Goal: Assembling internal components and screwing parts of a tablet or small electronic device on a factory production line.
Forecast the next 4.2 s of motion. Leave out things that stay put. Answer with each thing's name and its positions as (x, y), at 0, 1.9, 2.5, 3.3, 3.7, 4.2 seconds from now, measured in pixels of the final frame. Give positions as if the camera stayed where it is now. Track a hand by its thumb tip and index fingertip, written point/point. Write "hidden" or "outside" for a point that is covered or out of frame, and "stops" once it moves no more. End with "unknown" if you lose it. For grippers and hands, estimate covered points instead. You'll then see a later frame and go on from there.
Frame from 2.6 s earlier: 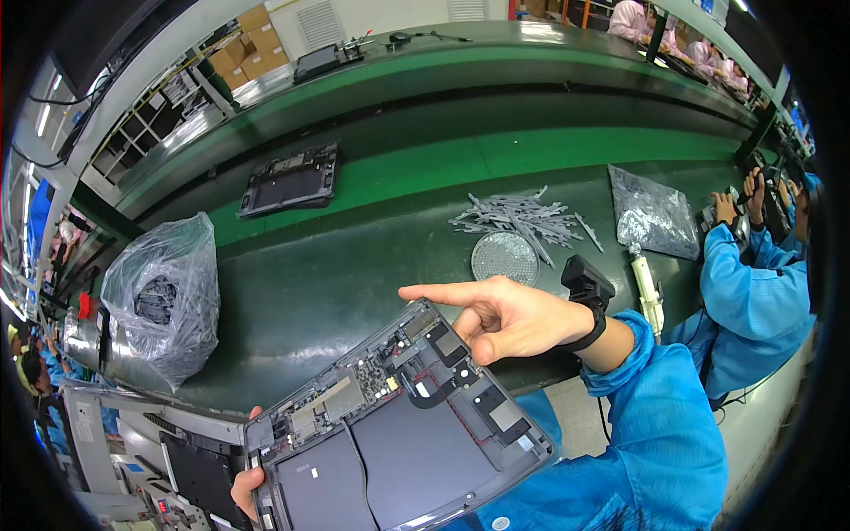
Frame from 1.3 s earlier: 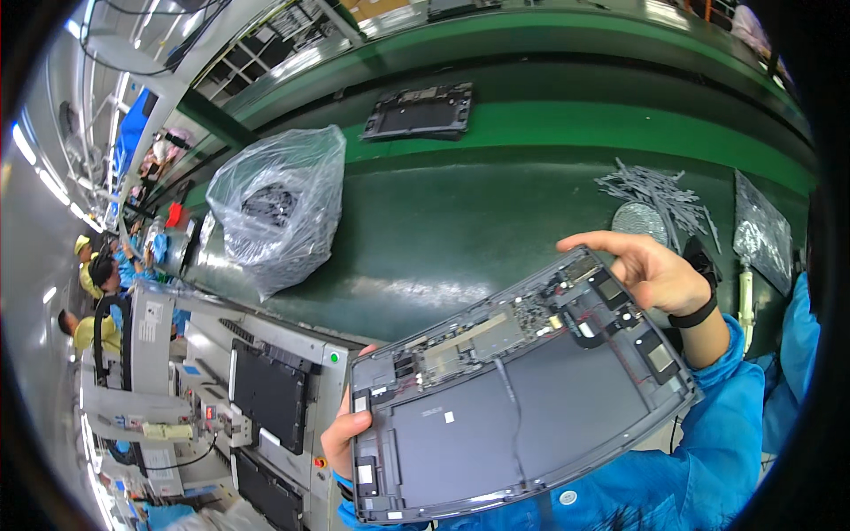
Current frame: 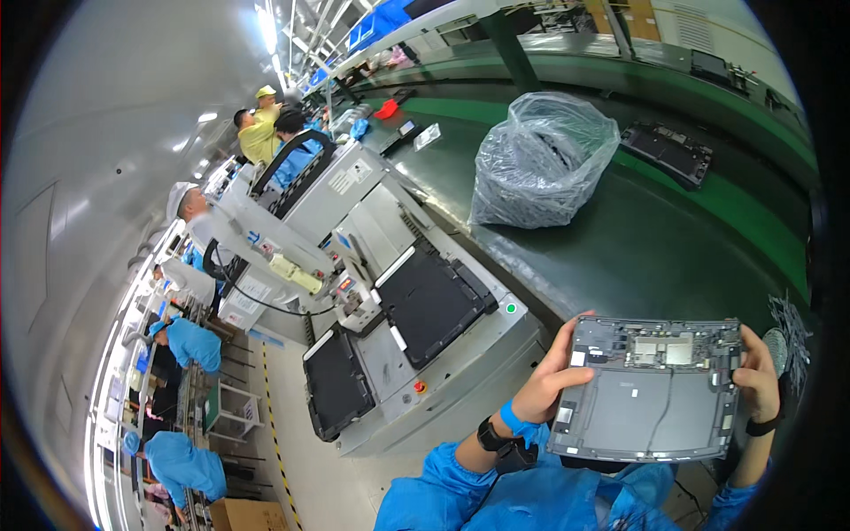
open grey tablet chassis: (648, 388) (689, 370) (680, 370) stops
left hand: (593, 371)/(591, 312) (654, 345)/(657, 305) (548, 382)/(552, 366) (644, 329)/(653, 309) (655, 328)/(661, 317) (656, 325)/(659, 320)

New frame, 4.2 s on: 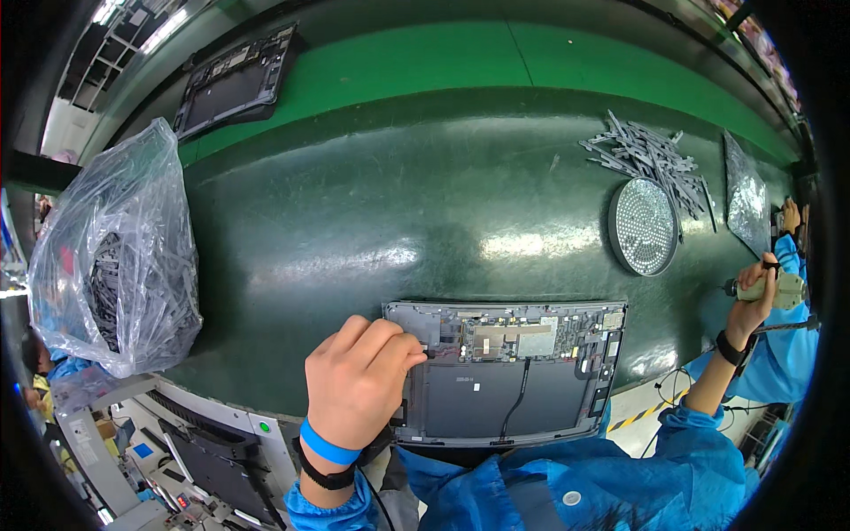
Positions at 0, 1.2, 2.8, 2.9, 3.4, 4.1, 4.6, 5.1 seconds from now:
cream electric screwdriver: (773, 289) (702, 519) (663, 510) (689, 384) (629, 243) (586, 175) (665, 171) (587, 311)
left hand: (412, 354)/(409, 351) (474, 410)/(402, 453) (489, 410)/(440, 420) (457, 401)/(403, 394) (471, 381)/(430, 355) (407, 504)/(393, 501) (426, 452)/(420, 447) (520, 404)/(491, 376)

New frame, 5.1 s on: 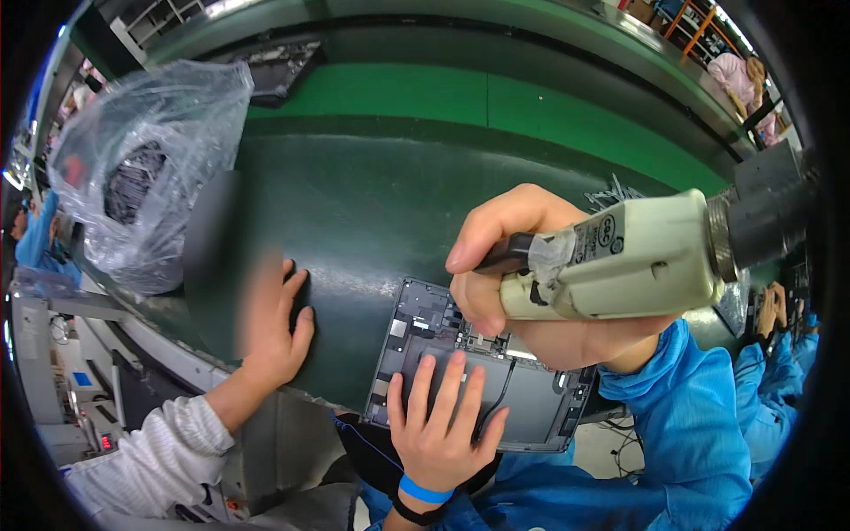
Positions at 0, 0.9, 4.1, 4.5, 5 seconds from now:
cream electric screwdriver: (584, 272) (500, 278) (490, 243) (744, 227) (740, 242)
left hand: (496, 410)/(475, 374) (484, 391)/(463, 356) (500, 404)/(484, 370) (416, 348)/(412, 334) (398, 335)/(395, 333)
right hand: (701, 296)/(455, 255) (646, 273)/(443, 244) (613, 232)/(416, 229) (794, 201)/(765, 154) unknown

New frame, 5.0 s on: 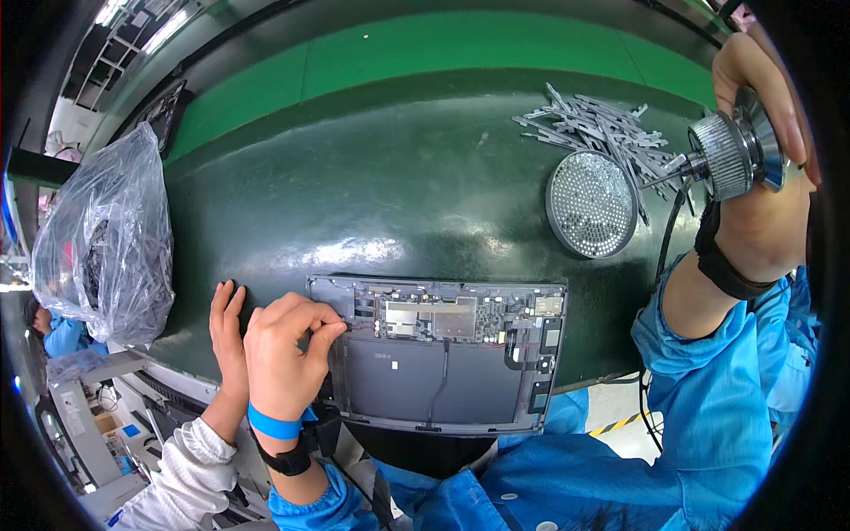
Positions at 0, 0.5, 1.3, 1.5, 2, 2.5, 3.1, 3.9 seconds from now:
cream electric screwdriver: (737, 156) (738, 170) (353, 508) (348, 496) (345, 486) (343, 485) (348, 481) (340, 484)
left hand: (334, 327)/(329, 326) (320, 331)/(323, 336) (395, 380)/(291, 400) (400, 385)/(304, 409) (398, 385)/(297, 405) (400, 385)/(298, 410) (399, 385)/(281, 419) (406, 388)/(289, 422)

